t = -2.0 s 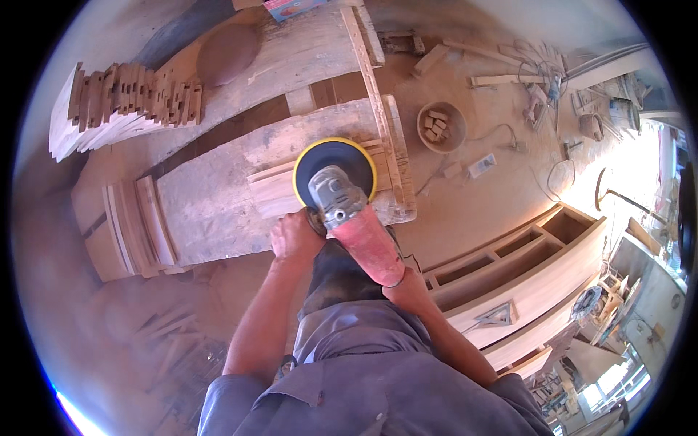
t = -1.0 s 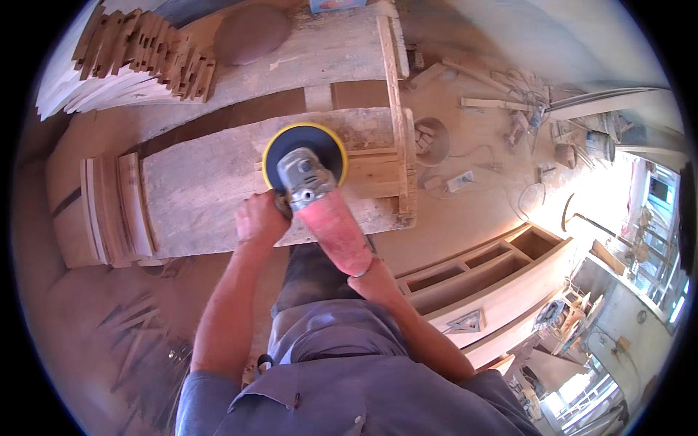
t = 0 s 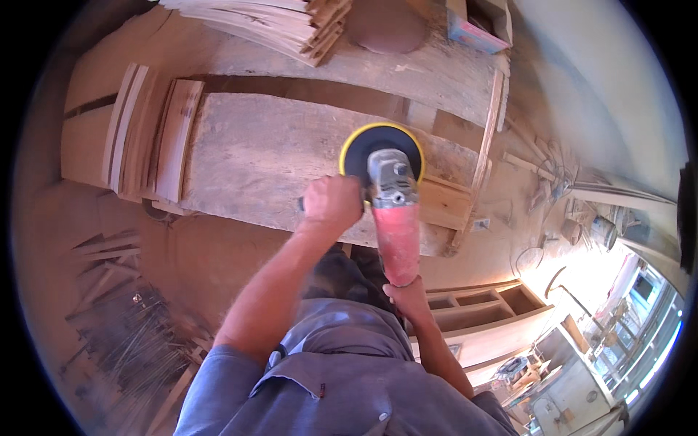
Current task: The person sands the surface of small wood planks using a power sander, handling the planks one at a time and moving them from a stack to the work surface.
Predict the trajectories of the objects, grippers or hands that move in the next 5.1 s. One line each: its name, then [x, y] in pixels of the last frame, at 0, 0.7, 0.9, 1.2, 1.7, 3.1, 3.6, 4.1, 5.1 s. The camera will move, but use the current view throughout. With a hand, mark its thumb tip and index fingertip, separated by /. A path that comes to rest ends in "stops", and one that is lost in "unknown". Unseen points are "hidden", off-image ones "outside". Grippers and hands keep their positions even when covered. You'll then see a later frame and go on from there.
red power sander with yellow-rimmed disc: [393, 202] [406, 229] [456, 247] [432, 240] [446, 254] [390, 217] [460, 244] [420, 221] [259, 283]
small light wood plank: [431, 198] [431, 198] [431, 198] [431, 198] [431, 198] [431, 198] [431, 198] [431, 198] [407, 191]
left hand: [353, 199]/[350, 196] [373, 227]/[369, 222] [429, 236]/[427, 234] [405, 237]/[400, 229] [421, 249]/[417, 243] [356, 218]/[351, 212] [433, 231]/[430, 232] [386, 214]/[382, 211] [242, 311]/[237, 308]
right hand: [388, 288]/[393, 291] [398, 305]/[402, 300] [420, 314]/[421, 314] [410, 310]/[413, 308] [417, 319]/[419, 316] [393, 294]/[396, 286] [423, 311]/[424, 311] [404, 298]/[407, 295] [425, 217]/[418, 178]

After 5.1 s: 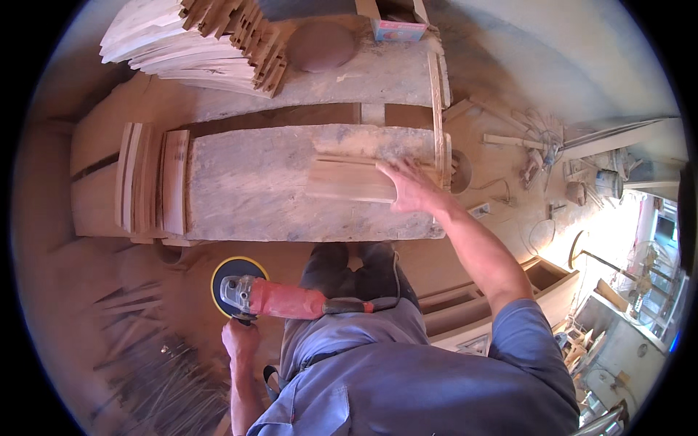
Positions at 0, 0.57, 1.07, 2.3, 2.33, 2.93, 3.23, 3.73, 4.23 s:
red power sander with yellow-rimmed disc: [262, 296] [259, 296] [272, 267] [404, 221] [397, 220] [444, 234] [384, 221] [438, 215] [364, 203]
left hand: [249, 324]/[245, 322] [248, 323]/[245, 318] [257, 292]/[248, 291] [363, 228]/[358, 225] [360, 230]/[354, 226] [415, 227]/[412, 223] [366, 225]/[359, 223] [408, 207]/[404, 203] [337, 204]/[329, 201]
right hand: [397, 202]/[381, 169] [377, 205]/[359, 168] [363, 254]/[361, 215] [409, 295]/[414, 292] [407, 296]/[412, 291] [420, 306]/[422, 302] [402, 297]/[407, 292] [419, 294]/[423, 294] [383, 280]/[387, 273]

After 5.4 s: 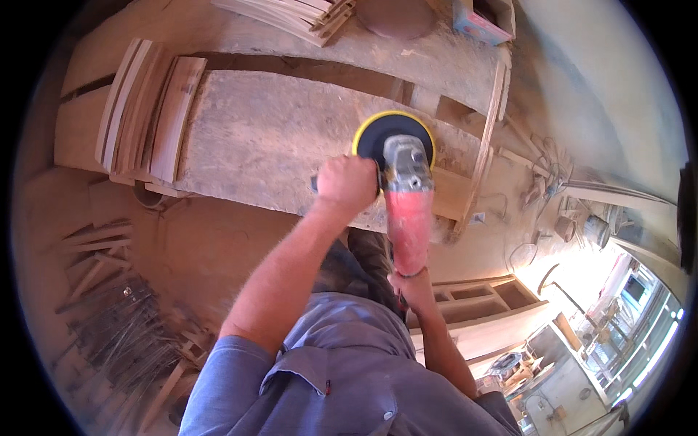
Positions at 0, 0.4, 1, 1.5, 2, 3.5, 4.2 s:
red power sander with yellow-rimmed disc: [407, 186] [400, 212] [412, 230] [412, 246] [471, 231] [403, 224] [467, 244]
left hand: [362, 180]/[361, 177] [358, 212]/[356, 209] [372, 234]/[368, 228] [386, 248]/[382, 241] [450, 220]/[446, 218] [368, 230]/[362, 226] [445, 239]/[441, 236]
right hand: [391, 276]/[396, 279] [389, 294]/[394, 291] [401, 305]/[407, 293] [400, 315]/[403, 309] [434, 299]/[436, 304] [395, 301]/[399, 292] [435, 310]/[437, 312]

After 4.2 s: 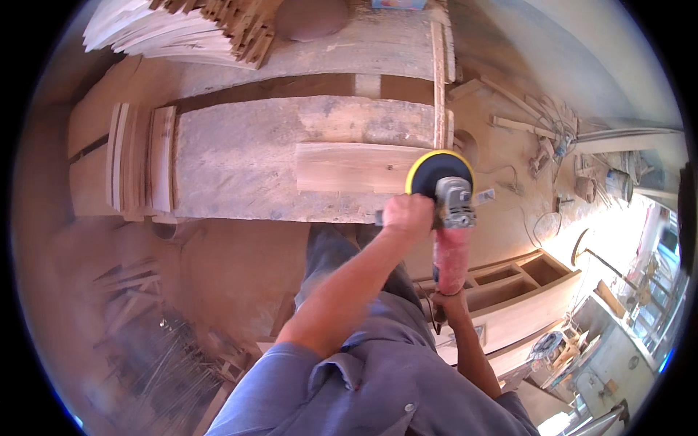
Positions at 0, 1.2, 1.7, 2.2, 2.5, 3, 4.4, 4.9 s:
red power sander with yellow-rimmed disc: [453, 220] [282, 204] [263, 302] [260, 286] [237, 275] [228, 274] [228, 286] [237, 285]
small light wood plank: [363, 169] [363, 169] [362, 168] [263, 139] [106, 13] outside outside outside
small light wood plank: [164, 159] [164, 159] [164, 159] [164, 159] [164, 159] [164, 159] [266, 147] [368, 160]
left hand: [421, 218]/[418, 216] [258, 229]/[253, 230] [267, 338]/[265, 339] [266, 319]/[266, 318] [239, 305]/[241, 305] [230, 306]/[233, 306] [226, 313]/[227, 313] [234, 320]/[231, 319]
right hand: [434, 297]/[437, 299] [348, 264]/[352, 245] [408, 193]/[391, 151] [342, 166]/[331, 97] unknown

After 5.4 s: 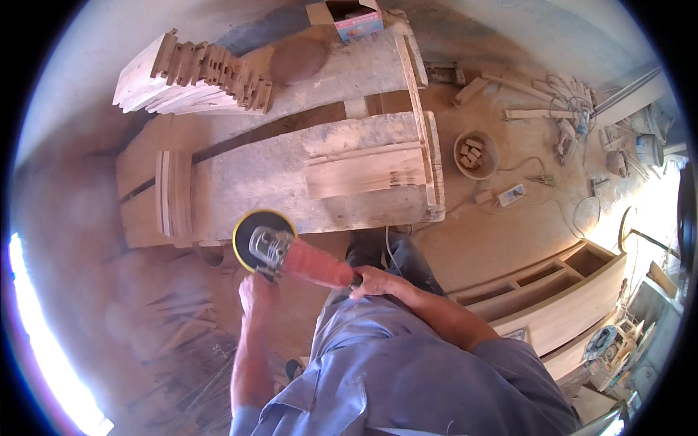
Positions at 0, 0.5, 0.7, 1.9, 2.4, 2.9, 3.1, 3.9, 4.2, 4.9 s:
red power sander with yellow-rimmed disc: [287, 254] [406, 187] [408, 182] [369, 188] [451, 196] [383, 206] [446, 205] [424, 218] [405, 222] [426, 229]
left hand: [271, 279]/[267, 281] [366, 204]/[366, 199] [370, 200]/[369, 195] [331, 195]/[331, 194] [410, 191]/[410, 190] [358, 208]/[349, 201] [407, 204]/[407, 203] [388, 222]/[384, 218] [372, 226]/[367, 219] [388, 226]/[388, 222]
right hand: [354, 297]/[346, 281] [436, 262]/[439, 261] [435, 262]/[440, 262] [390, 264]/[399, 262] [443, 277]/[447, 278] [412, 276]/[417, 273] [445, 285]/[451, 286] [422, 297]/[427, 300] [410, 296]/[416, 293] [422, 302]/[429, 299]

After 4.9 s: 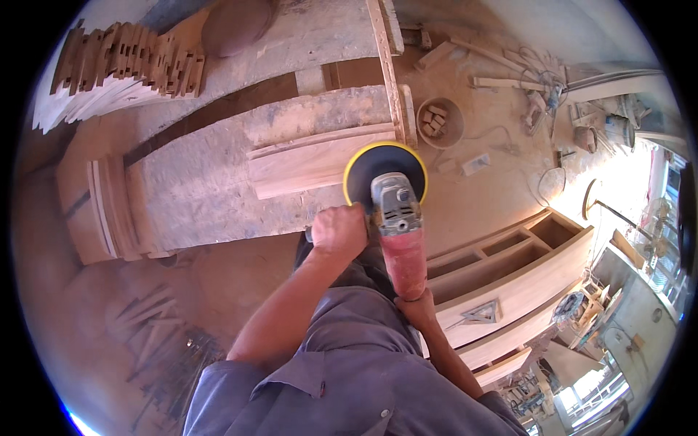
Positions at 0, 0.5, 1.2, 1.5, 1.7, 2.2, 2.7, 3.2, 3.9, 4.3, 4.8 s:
red power sander with yellow-rimmed disc: [398, 221] [405, 218] [409, 202] [396, 180] [340, 187] [426, 174] [335, 168] [363, 181] [429, 192] [323, 208] [439, 188]
left hand: [356, 225]/[355, 220] [362, 223]/[358, 216] [365, 207]/[362, 203] [349, 183]/[347, 179] [309, 194]/[302, 191] [378, 171]/[378, 172] [294, 183]/[295, 181] [317, 198]/[318, 197] [385, 187]/[385, 188] [307, 220]/[294, 211] [393, 186]/[391, 184]
right hand: [398, 299]/[404, 293] [403, 293]/[410, 289] [405, 288]/[410, 287] [398, 272]/[405, 272] [378, 266]/[382, 258] [417, 266]/[423, 273] [370, 259]/[375, 261] [392, 273]/[396, 267] [413, 279]/[418, 278] [378, 276]/[382, 268] [429, 276]/[433, 277]

